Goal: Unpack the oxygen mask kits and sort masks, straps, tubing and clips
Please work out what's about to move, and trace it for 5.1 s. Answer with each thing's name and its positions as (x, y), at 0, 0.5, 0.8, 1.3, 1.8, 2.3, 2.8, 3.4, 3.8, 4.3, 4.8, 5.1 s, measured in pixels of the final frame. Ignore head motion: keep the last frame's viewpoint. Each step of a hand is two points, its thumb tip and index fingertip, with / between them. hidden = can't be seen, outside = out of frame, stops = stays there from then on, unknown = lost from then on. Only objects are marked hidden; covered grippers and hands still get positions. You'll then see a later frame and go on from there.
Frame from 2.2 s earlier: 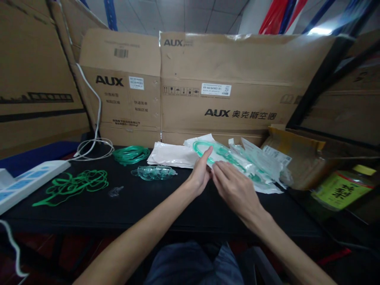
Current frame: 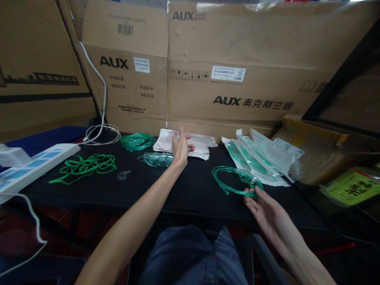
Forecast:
white and clear pouch: (196, 142) (211, 144) (203, 144) (186, 142) (183, 143) stops
coiled green tubing: (230, 180) (232, 181) (234, 181) (234, 181) (231, 182) (216, 176) (215, 177) (205, 175) (213, 181) (206, 181) (207, 184) (209, 184)
clear green oxygen mask: (249, 180) (250, 178) (252, 179) (253, 180) (251, 180) (234, 178) (228, 178) (224, 176) (241, 173) (237, 177) (237, 179) (241, 183)
green elastic strap: (253, 191) (253, 190) (254, 191) (254, 191) (250, 194) (229, 193) (221, 200) (210, 195) (236, 208) (248, 207) (248, 210) (251, 215)
left hand: (182, 126)/(184, 132) (214, 141)/(209, 136) (199, 154)/(201, 144) (183, 148)/(183, 142) (205, 147)/(200, 140) (202, 141)/(196, 137) (224, 180)/(212, 183) (210, 200)/(208, 191) (212, 174)/(212, 170) (225, 174)/(225, 173) (219, 174)/(224, 179) (223, 176)/(226, 180)
right hand: (254, 189)/(252, 188) (256, 188)/(249, 189) (258, 189)/(249, 190) (257, 188)/(250, 189) (254, 189)/(246, 193) (231, 187)/(222, 202) (233, 195)/(232, 208) (223, 178)/(221, 170) (233, 174)/(231, 170) (230, 173)/(229, 178) (228, 179)/(226, 181) (230, 183)/(230, 184)

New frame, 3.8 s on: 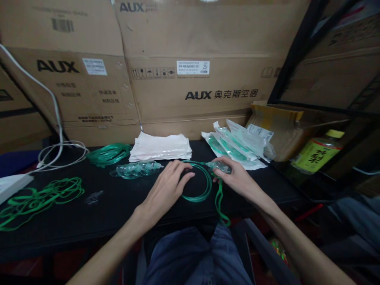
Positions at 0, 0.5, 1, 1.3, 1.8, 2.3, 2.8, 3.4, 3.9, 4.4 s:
coiled green tubing: (195, 181) (189, 181) (189, 184) (190, 184) (193, 190) (188, 187) (192, 187) (195, 188) (195, 188) (194, 191)
clear green oxygen mask: (220, 167) (217, 171) (218, 173) (222, 176) (236, 193) (218, 175) (209, 172) (214, 178) (214, 178) (217, 179)
green elastic strap: (221, 203) (231, 199) (232, 202) (235, 207) (242, 212) (228, 203) hidden hidden hidden hidden
left hand: (192, 175)/(193, 170) (207, 170)/(207, 169) (202, 172)/(207, 176) (205, 173)/(208, 176) (207, 175)/(211, 173) (186, 166)/(186, 167) (176, 176)/(185, 178) (194, 193)/(187, 186) (184, 173)/(181, 172) (188, 176)/(184, 173)
right hand: (213, 170)/(211, 165) (210, 170)/(211, 173) (209, 176)/(209, 177) (212, 179)/(213, 179) (228, 184)/(226, 183) (207, 177)/(212, 183) (202, 173)/(206, 174) (207, 179)/(208, 180) (208, 180)/(209, 182) (206, 180)/(212, 185)

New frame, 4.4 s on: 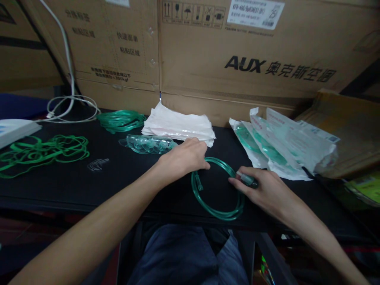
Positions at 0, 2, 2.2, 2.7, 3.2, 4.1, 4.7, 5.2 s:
coiled green tubing: (217, 188) (125, 120) (125, 119) (118, 115) stops
clear green oxygen mask: (248, 180) (275, 187) (276, 189) (270, 166) (228, 157) (226, 141) (222, 148) (228, 141)
green elastic strap: hidden hidden hidden hidden hidden (252, 156) (243, 156) (250, 144)
left hand: (207, 166)/(203, 161) (143, 116)/(130, 118) (140, 121)/(131, 120) (151, 94)/(140, 89) (225, 144)/(221, 141) (218, 145)/(208, 142) (215, 144)/(210, 151) (215, 153)/(212, 160)
right hand: (232, 178)/(238, 185) (266, 165)/(251, 179) (267, 165)/(251, 178) (256, 154)/(241, 148) (221, 155)/(205, 146) (216, 144)/(215, 132) (216, 146)/(206, 145) (228, 137)/(219, 140)

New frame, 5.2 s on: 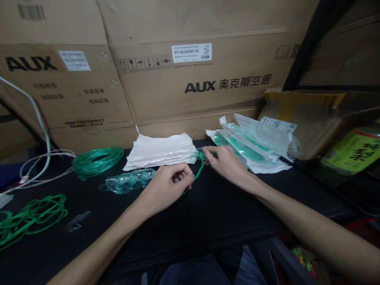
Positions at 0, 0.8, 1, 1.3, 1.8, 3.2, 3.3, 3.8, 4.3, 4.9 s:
clear green oxygen mask: (205, 156) (194, 155) (194, 157) (199, 152) (203, 148) (213, 196) (214, 194) (203, 186) (202, 201) (208, 205)
green elastic strap: (198, 169) (181, 179) (175, 181) (181, 167) (178, 178) hidden hidden hidden hidden hidden
left hand: (191, 174)/(190, 181) (190, 163)/(190, 176) (188, 164)/(187, 179) (189, 173)/(189, 188) (187, 184)/(177, 194) (23, 206)/(43, 204) (73, 209)/(86, 220) (208, 202)/(206, 193) (209, 207)/(209, 208) (197, 209)/(207, 212)
right hand: (203, 152)/(197, 157) (188, 166)/(189, 150) (190, 166)/(190, 150) (198, 161)/(196, 143) (194, 154)/(203, 143) (210, 206)/(205, 181) (211, 205)/(205, 179) (211, 211)/(206, 176) (211, 209)/(206, 192) (208, 213)/(200, 196)

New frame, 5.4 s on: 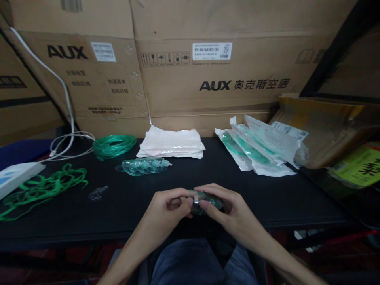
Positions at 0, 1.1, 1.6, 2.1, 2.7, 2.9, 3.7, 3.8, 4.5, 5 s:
clear green oxygen mask: (205, 202) (210, 200) (210, 202) (206, 201) (209, 205) (212, 209) (209, 199) (209, 199) (211, 202) (203, 206)
small metal nose clip: (196, 199) (201, 195) (201, 197) (200, 197) (203, 197) (204, 198) (194, 195) (193, 195) (197, 199) (164, 189)
left hand: (195, 201)/(199, 205) (197, 202)/(201, 206) (200, 205)/(204, 207) (199, 203)/(203, 212) (201, 205)/(203, 213) (199, 202)/(196, 195) (197, 202)/(198, 190) (197, 202)/(197, 191) (199, 208)/(201, 194) (168, 195)/(167, 186)
right hand: (199, 203)/(192, 195) (204, 197)/(196, 191) (206, 199)/(198, 195) (206, 202)/(196, 194) (207, 201)/(198, 194) (206, 199)/(198, 197) (205, 211)/(204, 190) (205, 209)/(204, 190) (205, 201)/(204, 199) (202, 208)/(199, 199)

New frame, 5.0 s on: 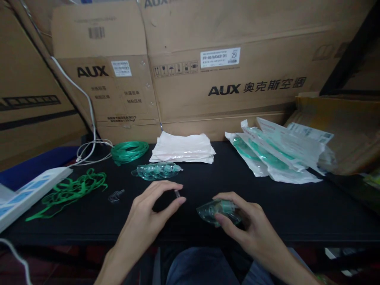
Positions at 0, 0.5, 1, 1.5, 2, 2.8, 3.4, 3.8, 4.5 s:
clear green oxygen mask: (217, 212) (216, 212) (185, 162) (178, 165) (173, 168) (170, 172) (170, 171) (174, 171) (174, 171)
small metal nose clip: (178, 194) (123, 192) hidden hidden hidden hidden hidden hidden hidden
left hand: (181, 200)/(181, 190) (126, 200)/(124, 185) (159, 170)/(160, 162) (163, 169)/(166, 157) (162, 170)/(166, 163) (162, 170)/(165, 164) (161, 170)/(165, 164) (139, 161)/(140, 174) (260, 191)/(245, 199)
right hand: (216, 214)/(213, 205) (215, 216)/(211, 202) (186, 171)/(185, 160) (182, 169)/(176, 157) (180, 163)/(172, 159) (175, 169)/(167, 164) (174, 174)/(169, 158) (219, 144)/(214, 145) (267, 124)/(276, 121)

